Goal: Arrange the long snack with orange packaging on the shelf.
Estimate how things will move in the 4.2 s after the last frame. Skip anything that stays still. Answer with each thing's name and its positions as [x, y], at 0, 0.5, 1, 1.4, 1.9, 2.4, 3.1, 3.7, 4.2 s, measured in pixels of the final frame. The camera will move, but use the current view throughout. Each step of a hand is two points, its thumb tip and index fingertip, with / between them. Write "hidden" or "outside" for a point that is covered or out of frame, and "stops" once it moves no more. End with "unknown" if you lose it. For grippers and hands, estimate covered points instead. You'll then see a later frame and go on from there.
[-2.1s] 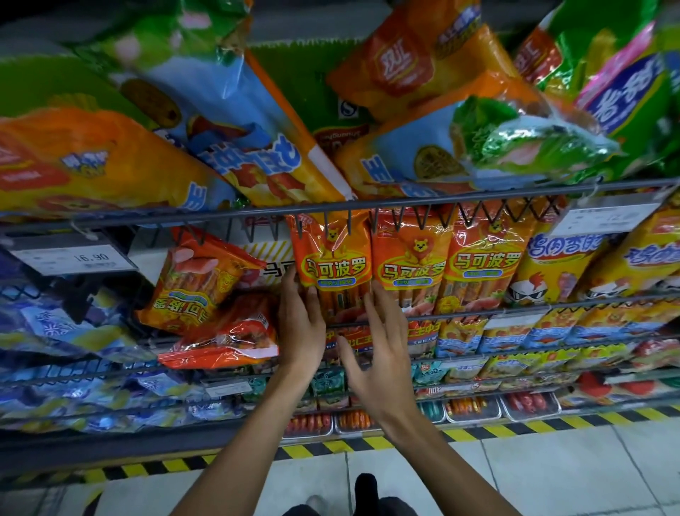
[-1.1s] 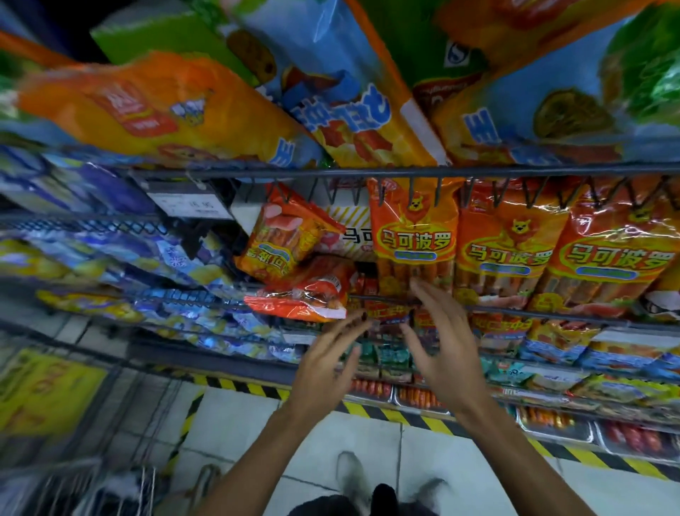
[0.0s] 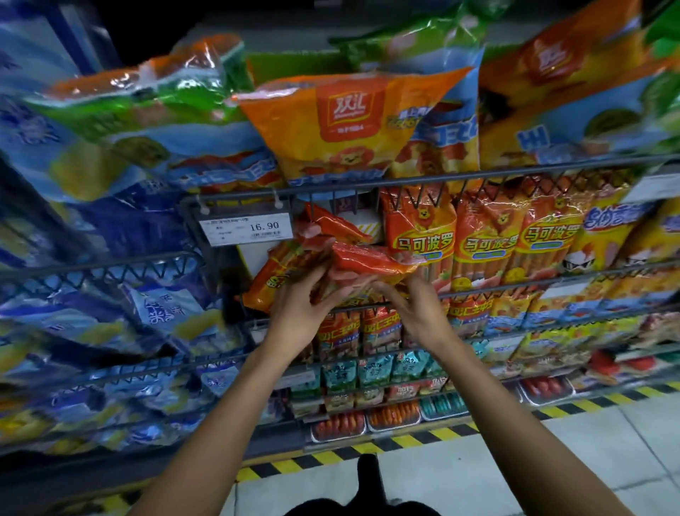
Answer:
long orange sausage pack: [367, 271] [373, 271] [411, 300] [364, 319] [399, 344] [452, 298] [432, 275] [392, 250] [389, 263]
long orange sausage pack: [297, 255] [297, 255] [297, 255] [297, 255] [297, 255] [344, 279] [321, 275] [307, 283] [310, 282]
left hand: [351, 287]/[337, 256] [355, 282]/[337, 244] [380, 349]/[333, 300] [386, 335]/[351, 312] [403, 351]/[382, 315] [340, 278]/[333, 245] [289, 275]/[295, 242] [280, 289]/[279, 259] [295, 287]/[286, 257]
right hand: [374, 285]/[378, 284] [385, 280]/[389, 284] [448, 313]/[421, 309] [402, 342]/[373, 344] [392, 381]/[394, 331] [431, 330]/[448, 297] [417, 303]/[434, 286] [377, 277]/[399, 267] [376, 288]/[402, 275]

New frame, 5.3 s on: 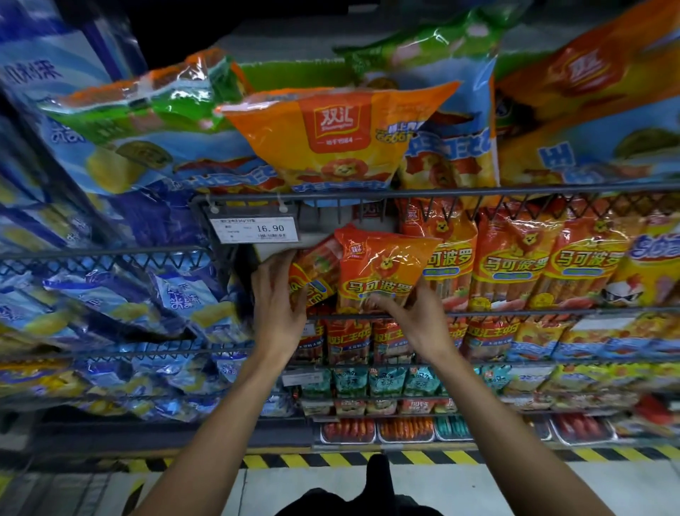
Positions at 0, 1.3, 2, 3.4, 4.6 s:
long orange sausage pack: [380, 273] [377, 266] [384, 260] [359, 257] [359, 257]
long orange sausage pack: [317, 273] [312, 276] [302, 272] [257, 350] [263, 311]
left hand: [304, 285]/[293, 252] [311, 281]/[306, 262] [297, 287]/[280, 256] [194, 385]/[166, 353] [289, 329]/[274, 285]
right hand: [373, 296]/[386, 276] [404, 279]/[420, 258] [357, 306]/[348, 284] [314, 352]/[324, 327] [307, 331]/[315, 293]

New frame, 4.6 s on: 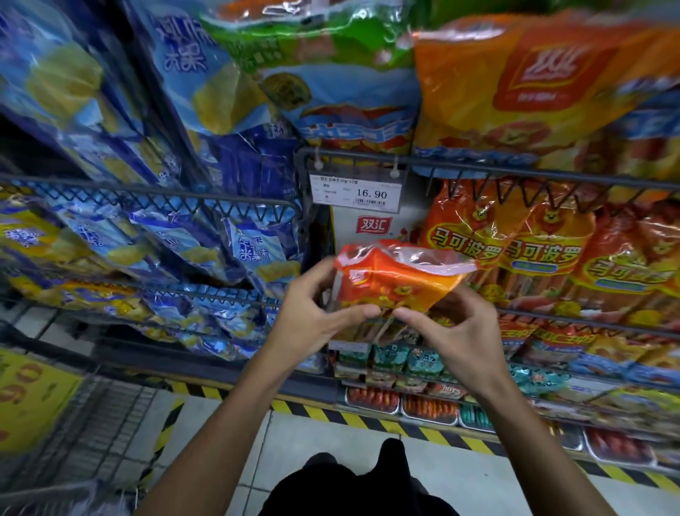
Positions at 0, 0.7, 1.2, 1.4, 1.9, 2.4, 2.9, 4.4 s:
long orange sausage pack: [467, 236] [467, 236] [467, 236] [467, 236] [467, 236] [467, 236] [467, 236] [449, 235]
long orange sausage pack: [391, 289] [386, 254] [379, 255] [374, 246] [372, 237] [369, 238] [361, 241] [365, 237]
left hand: [380, 305]/[367, 256] [355, 272]/[336, 232] [352, 274]/[339, 234] [349, 264]/[331, 232] [348, 241]/[334, 220] [346, 250]/[333, 232] [342, 260]/[329, 223] [414, 261]/[405, 241]
right hand: [398, 311]/[409, 272] [395, 265]/[413, 236] [387, 263]/[396, 247] [382, 248]/[392, 245] [389, 248]/[416, 220] [372, 279]/[403, 236] [361, 286]/[378, 243] [477, 263]/[473, 266]

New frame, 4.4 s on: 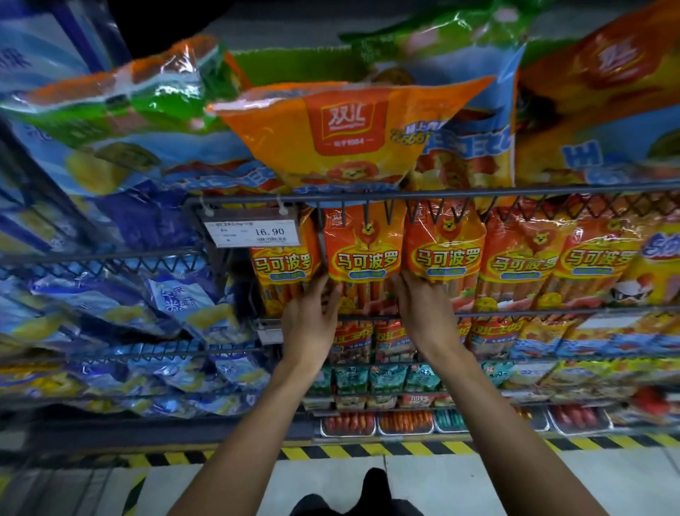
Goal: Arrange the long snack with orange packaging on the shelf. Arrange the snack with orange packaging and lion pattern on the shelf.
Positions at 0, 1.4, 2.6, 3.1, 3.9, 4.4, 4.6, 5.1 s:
orange and blue lion snack bag: [149, 133] [149, 133] [149, 133] [149, 133] [149, 115] [54, 95] [27, 73] [171, 112]
left hand: [338, 284]/[330, 266] [434, 316]/[443, 270] [361, 333]/[367, 291] [145, 254]/[87, 166] [129, 141]/[115, 107] outside outside/[4, 95] outside/[44, 167]
right hand: [397, 276]/[396, 279] [491, 278]/[530, 243] [458, 320]/[461, 275] [260, 293]/[251, 211] [226, 183]/[270, 72] [191, 160]/[283, 19] [174, 135]/[253, 27] [217, 87]/[276, 82]

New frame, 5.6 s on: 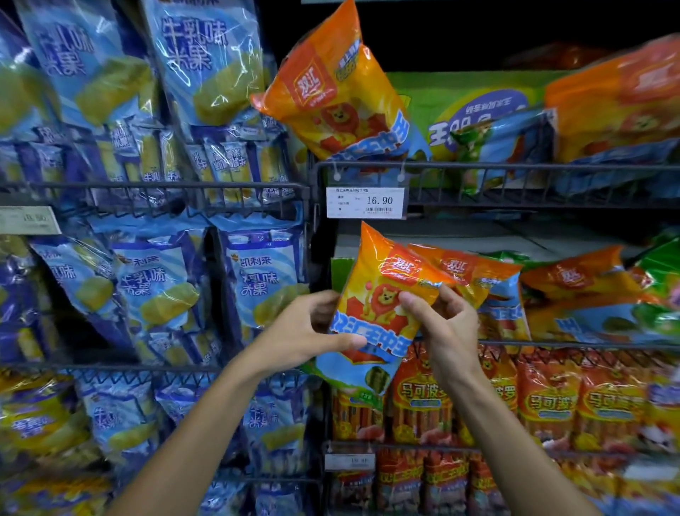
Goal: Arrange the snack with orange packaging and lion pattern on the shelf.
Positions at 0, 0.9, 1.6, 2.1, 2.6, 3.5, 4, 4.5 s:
orange and blue lion snack bag: [379, 316] [368, 268] [367, 284] [365, 276] [364, 270] [359, 270] [362, 272] [370, 272]
orange and blue lion snack bag: [467, 277] [467, 277] [467, 277] [467, 277] [475, 281] [453, 296] [453, 278] [457, 274]
left hand: [363, 335]/[364, 306] [363, 290]/[353, 268] [346, 299]/[342, 283] [344, 301]/[333, 269] [376, 315]/[379, 279] [407, 312]/[395, 302] [410, 295]/[396, 306] [409, 295]/[393, 302]
right hand: [402, 301]/[425, 275] [400, 302]/[401, 273] [397, 301]/[397, 322] [391, 294]/[407, 322] [407, 319]/[403, 305] [463, 329]/[472, 335] [470, 309]/[471, 318] [466, 305]/[476, 297]

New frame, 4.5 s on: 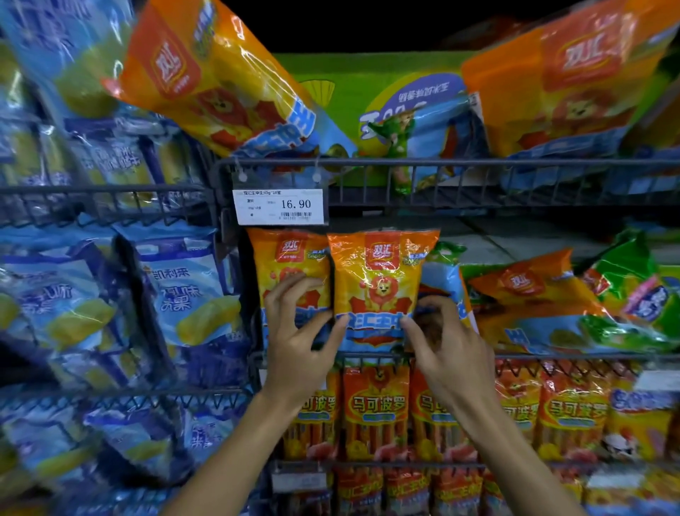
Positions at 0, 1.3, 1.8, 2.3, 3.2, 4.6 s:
orange and blue lion snack bag: [379, 289] [373, 283] [375, 279] [383, 259] stops
orange and blue lion snack bag: [446, 287] [481, 278] [485, 280] [466, 309] [414, 369] [506, 279]
left hand: [344, 308]/[331, 315] [386, 325]/[388, 277] [408, 314]/[405, 266] [421, 370]/[403, 282] [380, 370]/[372, 327] [439, 310]/[428, 264]
right hand: [405, 318]/[420, 308] [485, 299]/[512, 281] [480, 304]/[512, 279] [463, 307]/[474, 243] [418, 381]/[398, 355] [481, 282]/[481, 258]

